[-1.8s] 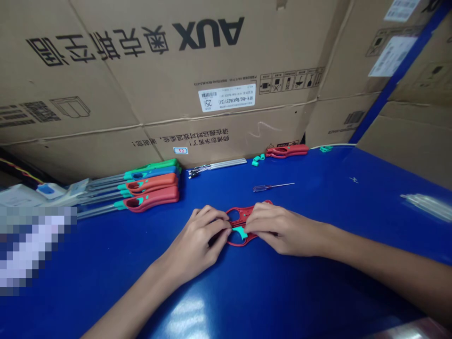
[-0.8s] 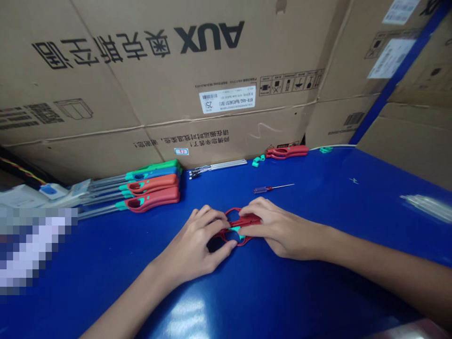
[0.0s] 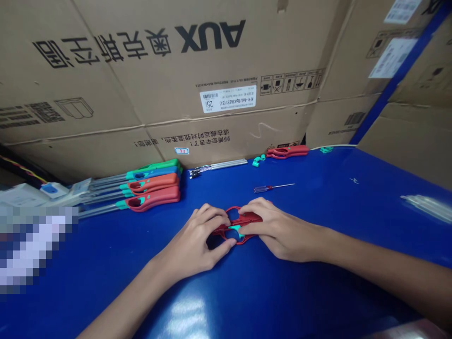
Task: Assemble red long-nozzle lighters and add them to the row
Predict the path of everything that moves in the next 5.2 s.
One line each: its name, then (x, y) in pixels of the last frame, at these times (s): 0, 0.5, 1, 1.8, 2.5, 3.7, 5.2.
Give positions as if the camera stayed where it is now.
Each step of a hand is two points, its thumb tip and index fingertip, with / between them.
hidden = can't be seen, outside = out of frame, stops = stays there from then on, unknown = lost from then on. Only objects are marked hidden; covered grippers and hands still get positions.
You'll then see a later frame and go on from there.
red lighter shell half (base): (247, 234) (248, 234) (247, 235) (251, 236) (253, 237) (250, 239) (255, 239)
green plastic trigger: (237, 230) (238, 230) (238, 229) (239, 228) (240, 228) (242, 231) (248, 231)
right hand: (259, 230)/(240, 238) (259, 231)/(244, 240) (251, 233)/(240, 238) (250, 226)/(244, 232) (251, 225)/(245, 229) (255, 233)/(246, 240) (251, 258)/(255, 250)

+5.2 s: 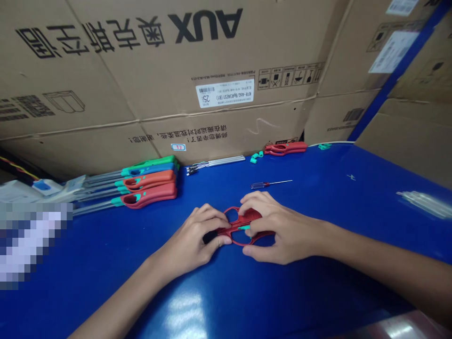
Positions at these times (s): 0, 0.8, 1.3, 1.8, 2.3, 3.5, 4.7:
metal nozzle tube with wires: hidden hidden hidden hidden hidden (225, 171) (201, 224)
left hand: (232, 239)/(233, 233) (229, 238)/(232, 233) (231, 239)/(232, 236) (224, 237)/(226, 231) (224, 231)/(228, 231) (210, 211)/(205, 184) (195, 229)/(202, 226)
right hand: (246, 255)/(252, 246) (253, 262)/(248, 250) (256, 257)/(252, 253) (256, 250)/(229, 218) (230, 171)/(226, 168) (217, 181)/(211, 180) (253, 219)/(252, 219)

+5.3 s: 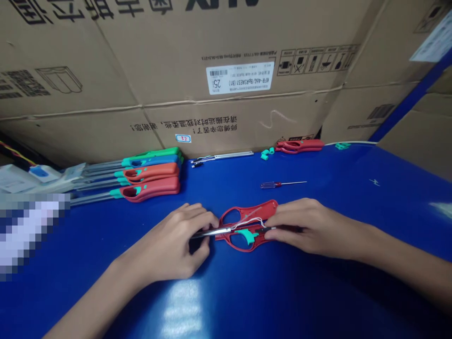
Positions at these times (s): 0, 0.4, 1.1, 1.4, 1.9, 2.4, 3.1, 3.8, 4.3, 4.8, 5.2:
metal nozzle tube with wires: (203, 234) (203, 237) (204, 236) (198, 236) (193, 239) (191, 239) (190, 239) (189, 240) (188, 239) (188, 237) (190, 231)
left hand: (202, 239)/(214, 237) (214, 237)/(219, 237) (219, 237)/(225, 233) (239, 247)/(247, 233) (243, 247)/(248, 237) (245, 247)/(254, 234) (249, 240)/(255, 231) (247, 240)/(250, 237) (246, 239)/(250, 236) (246, 237)/(251, 232) (247, 236)/(250, 231)
right hand: (269, 237)/(265, 237) (275, 235)/(266, 240) (279, 233)/(278, 243) (279, 235)/(279, 246) (273, 237)/(267, 245) (275, 236)/(275, 242) (273, 236)/(273, 243) (271, 236)/(272, 243) (268, 238)/(266, 244) (265, 235)/(263, 241) (265, 233)/(265, 242)

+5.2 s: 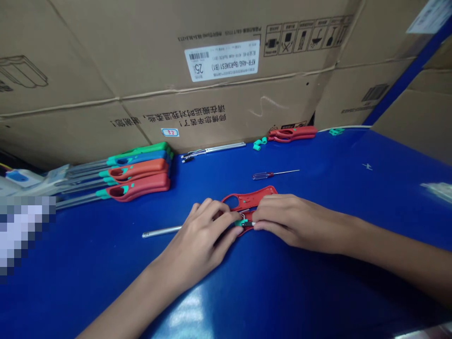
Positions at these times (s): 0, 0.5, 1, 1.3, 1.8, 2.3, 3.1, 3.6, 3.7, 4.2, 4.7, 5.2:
red lighter shell half (base): (249, 224) (249, 224) (250, 224) (256, 243) (254, 251) stops
green plastic trigger: (242, 222) (241, 223) (243, 225) (244, 244) (243, 248) stops
metal nozzle tube with wires: (179, 228) (180, 229) (178, 230) (197, 253) (193, 258) (190, 258) (186, 257) (184, 253) (184, 253) (183, 251) (184, 250) (191, 254)
left hand: (238, 229)/(242, 223) (239, 231)/(243, 221) (239, 239)/(244, 228) (234, 248)/(246, 236) (224, 247)/(231, 252) (222, 250)/(232, 253) (214, 252)/(223, 251) (213, 250)/(220, 250) (211, 250)/(217, 252) (205, 247)/(209, 261) (203, 248)/(211, 259) (224, 247)/(230, 251)
right hand: (256, 225)/(257, 233) (258, 223)/(255, 231) (263, 234)/(266, 241) (269, 247)/(284, 261) (262, 251)/(260, 254) (261, 256)/(257, 256) (260, 257)/(255, 253) (261, 256)/(254, 250) (262, 255)/(258, 251) (261, 255)/(261, 253) (260, 253)/(261, 250) (259, 254)/(265, 255)

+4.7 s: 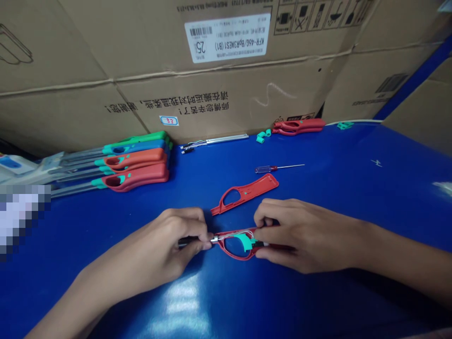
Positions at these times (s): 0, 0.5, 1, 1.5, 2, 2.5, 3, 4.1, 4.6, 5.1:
red lighter shell half (base): (254, 242) (253, 244) (254, 245) (254, 245) (252, 244) (252, 245) (252, 245) (253, 241) (247, 234) (246, 231)
green plastic trigger: (246, 242) (243, 245) (244, 245) (244, 245) (242, 244) (242, 245) (243, 244) (242, 239) (233, 233) (232, 229)
metal nozzle tube with wires: (181, 243) (188, 248) (187, 255) (190, 251) (171, 248) (171, 247) (172, 247) (177, 241) (178, 230) (175, 227)
left hand: (201, 241)/(209, 254) (223, 241)/(229, 246) (221, 250)/(230, 254) (212, 250)/(229, 249) (214, 241)/(223, 246) (216, 246)/(224, 249) (220, 242)/(224, 250) (206, 238)/(213, 247) (209, 231)/(210, 232) (205, 227)/(206, 237)
right hand: (261, 249)/(262, 246) (260, 250)/(266, 251) (261, 249)/(264, 248) (261, 251)/(265, 248) (260, 254)/(261, 248) (259, 252)/(260, 246) (260, 253)/(254, 245) (256, 255)/(256, 239) (253, 249)/(251, 234) (255, 238)/(250, 233)

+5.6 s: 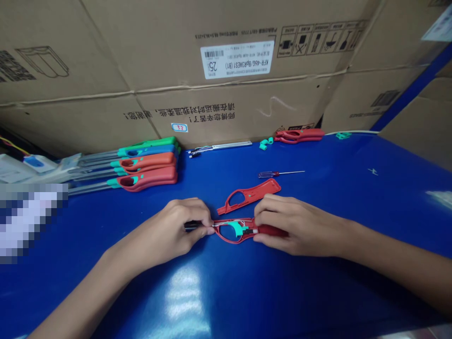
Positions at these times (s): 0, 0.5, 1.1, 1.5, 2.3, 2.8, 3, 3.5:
red lighter shell half (base): (249, 231) (250, 228) (252, 237) (254, 241) (252, 244) (252, 244) (251, 245) (257, 246)
green plastic trigger: (237, 229) (238, 226) (239, 232) (241, 235) (244, 240) stops
metal nozzle tube with wires: (186, 225) (187, 226) (177, 226) (177, 229) stops
left hand: (212, 228)/(210, 236) (213, 225)/(212, 231) (237, 238)/(237, 234) (241, 240)/(243, 236) (240, 228)/(243, 232) (242, 227)/(246, 233) stops
right hand: (258, 239)/(259, 233) (258, 234)/(249, 230) (257, 231)/(254, 236) (258, 231)/(256, 241) (254, 229)/(243, 232) (252, 227)/(256, 237) (253, 229)/(254, 235) (252, 226)/(252, 228)

